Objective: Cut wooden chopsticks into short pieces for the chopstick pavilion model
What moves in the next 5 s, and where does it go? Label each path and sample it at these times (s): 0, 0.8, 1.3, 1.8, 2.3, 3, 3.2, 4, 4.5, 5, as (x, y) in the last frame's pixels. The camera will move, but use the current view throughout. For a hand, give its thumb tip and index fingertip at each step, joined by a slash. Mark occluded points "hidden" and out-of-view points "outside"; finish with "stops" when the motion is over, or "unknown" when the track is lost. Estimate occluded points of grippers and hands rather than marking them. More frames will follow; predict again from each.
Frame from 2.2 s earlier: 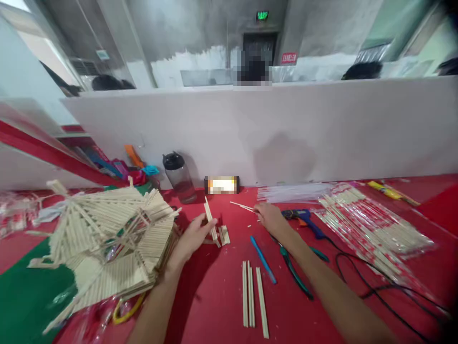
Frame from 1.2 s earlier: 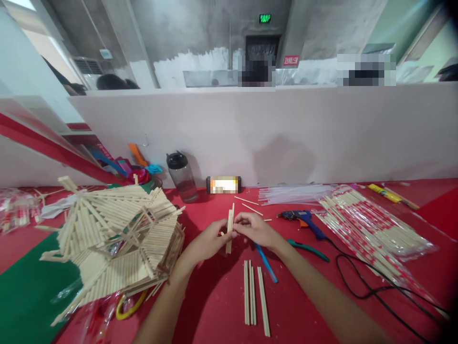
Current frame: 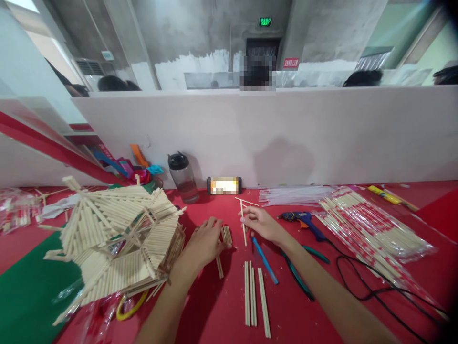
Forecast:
blue marker pen: (265, 260) (265, 260) (265, 260) (265, 260) (265, 260) (265, 260) (265, 260) (252, 220) (259, 209) (258, 217)
single wooden chopstick: (243, 223) (241, 221) (243, 217) (244, 219) (244, 217) (244, 217) (241, 216) (229, 214) (232, 214) (238, 215)
short chopstick piece: (232, 229) (235, 222) (239, 222) (240, 224) (240, 227) (241, 227) (238, 226) (227, 219) (230, 222) (236, 223)
left hand: (226, 243)/(225, 229) (240, 226)/(239, 214) (241, 225)/(241, 229) (245, 229)/(241, 237) (246, 234)/(242, 238) (248, 235)/(245, 239) (245, 234)/(242, 238) (233, 226)/(231, 230) (237, 228)/(235, 231) (244, 231)/(240, 236)
right hand: (241, 219)/(240, 217) (240, 220)/(240, 214) (242, 216)/(243, 213) (241, 220)/(242, 213) (242, 218)/(243, 214) (243, 217)/(241, 214) (250, 214)/(248, 211) (253, 224)/(249, 225) (255, 209)/(254, 211) (253, 217)/(251, 217)

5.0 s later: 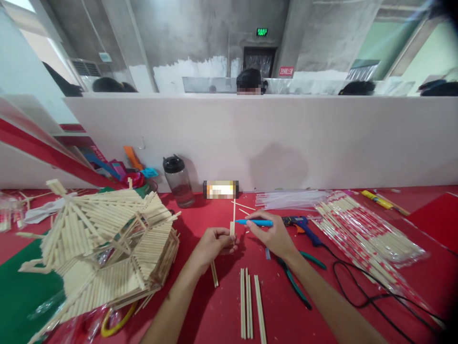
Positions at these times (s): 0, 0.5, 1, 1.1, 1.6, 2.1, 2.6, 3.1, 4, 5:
blue marker pen: (255, 223) (253, 224) (252, 224) (252, 224) (252, 224) (252, 224) (260, 217) (267, 214) (258, 230) (257, 216)
single wooden chopstick: (234, 221) (234, 222) (234, 221) (234, 221) (234, 222) (234, 222) (240, 226) (251, 229) (234, 228) (216, 220)
short chopstick piece: (232, 229) (232, 231) (232, 230) (232, 230) (232, 231) (232, 230) (236, 236) (232, 242) hidden (229, 250)
translucent pen cap: (268, 253) (268, 253) (268, 253) (268, 253) (268, 253) (268, 253) (268, 253) (268, 253) (270, 255) (231, 226)
left hand: (240, 237)/(236, 242) (239, 237)/(237, 242) (239, 238)/(236, 243) (238, 238)/(236, 242) (238, 238)/(236, 242) (238, 238)/(235, 242) (242, 244)/(241, 247) (241, 248)/(232, 255) (238, 233)/(232, 240) (228, 223)/(222, 228)
right hand: (250, 223)/(247, 223) (248, 224)/(246, 225) (248, 224)/(246, 224) (248, 224)/(246, 224) (248, 224)/(246, 224) (248, 224)/(246, 224) (252, 215)/(247, 212) (253, 216)/(256, 209) (273, 258)/(263, 249) (253, 216)/(244, 213)

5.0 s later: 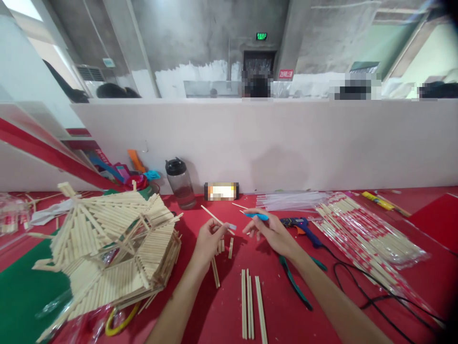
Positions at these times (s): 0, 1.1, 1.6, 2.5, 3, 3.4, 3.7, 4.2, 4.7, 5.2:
blue marker pen: (258, 217) (250, 225) (250, 229) (283, 223) (272, 236) (265, 244) (259, 252) stops
single wooden chopstick: (218, 221) (217, 221) (223, 222) (232, 224) (230, 223) (232, 224) (229, 222) (233, 224) stops
left hand: (230, 224)/(224, 229) (230, 226)/(223, 229) (233, 228)/(226, 234) (238, 232)/(234, 235) (239, 231)/(234, 234) (238, 231)/(234, 234) (235, 229)/(231, 228) (238, 232)/(234, 232) stops
right hand: (254, 217)/(245, 214) (250, 226)/(246, 227) (256, 233)/(249, 232) (283, 210)/(279, 228) (249, 225)/(249, 238) (249, 226)/(245, 233) (247, 227)/(244, 223) (282, 222)/(280, 221) (308, 237)/(315, 236) (304, 233)/(312, 232)

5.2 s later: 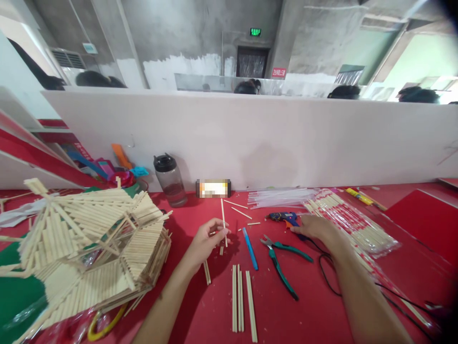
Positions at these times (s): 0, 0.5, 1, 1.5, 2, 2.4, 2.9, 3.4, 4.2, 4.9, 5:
green-handled cutting pliers: (283, 259) (282, 258) (269, 217) (266, 220) (263, 214) (299, 216) (318, 242) (328, 249) (333, 270) hidden hidden
single wooden chopstick: (224, 223) (224, 223) (224, 223) (221, 221) (211, 218) (208, 217) (210, 242) (196, 240) (220, 245) (242, 264) (238, 259)
left hand: (229, 230)/(227, 228) (228, 230)/(227, 228) (228, 230)/(226, 228) (225, 227)/(223, 225) (214, 220)/(213, 215) (212, 219)/(211, 214) (216, 250)/(214, 245) (202, 247)/(199, 242) (222, 256)/(219, 239) (245, 275)/(242, 251) (242, 273)/(238, 247)
right hand: (293, 229)/(300, 227) (277, 262)/(278, 252) (268, 216)/(265, 217) (257, 217)/(252, 218) (255, 218)/(250, 217) (292, 222)/(294, 213) (298, 232)/(302, 226) (302, 233)/(303, 227) (288, 242)/(288, 235) (263, 290)/(258, 272) (263, 290)/(257, 273)

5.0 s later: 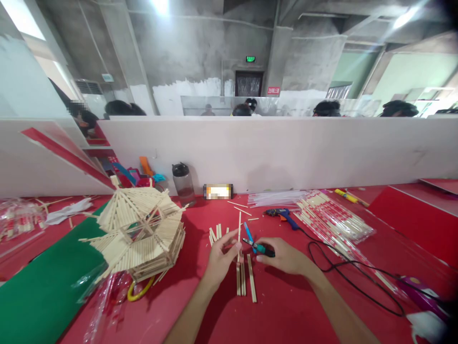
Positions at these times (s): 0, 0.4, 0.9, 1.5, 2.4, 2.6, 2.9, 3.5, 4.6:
green-handled cutting pliers: (261, 248) (257, 243) (255, 215) (249, 222) (252, 221) (251, 221) (251, 220) (246, 223) (244, 227)
single wooden chopstick: (239, 237) (241, 234) (241, 212) (238, 219) (243, 220) (244, 220) (243, 220) (234, 222) (231, 224)
left hand: (242, 244)/(239, 230) (242, 243)/(242, 231) (242, 216)/(241, 204) (240, 222)/(238, 208) (245, 223)/(242, 206) (245, 223)/(242, 207) (244, 223)/(242, 208) (237, 227)/(241, 211) (233, 231)/(239, 214)
right hand: (258, 259)/(255, 250) (254, 253)/(251, 244) (252, 229)/(247, 224) (250, 232)/(246, 235) (254, 229)/(246, 231) (253, 229)/(244, 227) (252, 230)/(243, 226) (243, 234)/(244, 227) (243, 234)/(245, 233)

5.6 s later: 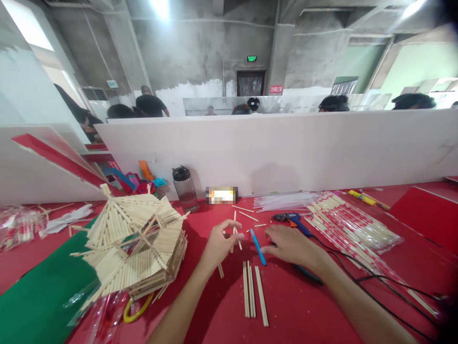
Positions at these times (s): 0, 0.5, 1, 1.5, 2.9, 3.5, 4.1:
single wooden chopstick: (235, 225) (233, 227) (244, 250) stops
thin wooden stick: (248, 216) (248, 216) (246, 213) (245, 214) (243, 217) (238, 218) (242, 218)
left hand: (242, 235)/(240, 229) (238, 230)/(240, 226) (239, 241)/(240, 243) (232, 213)/(234, 205) (232, 216)/(235, 216) (223, 215)/(230, 212) (233, 217)/(234, 215)
right hand: (262, 250)/(266, 242) (258, 226)/(260, 230) (253, 218)/(252, 217) (251, 216)/(249, 218) (255, 215)/(249, 211) (250, 217)/(249, 213) (251, 216)/(250, 217)

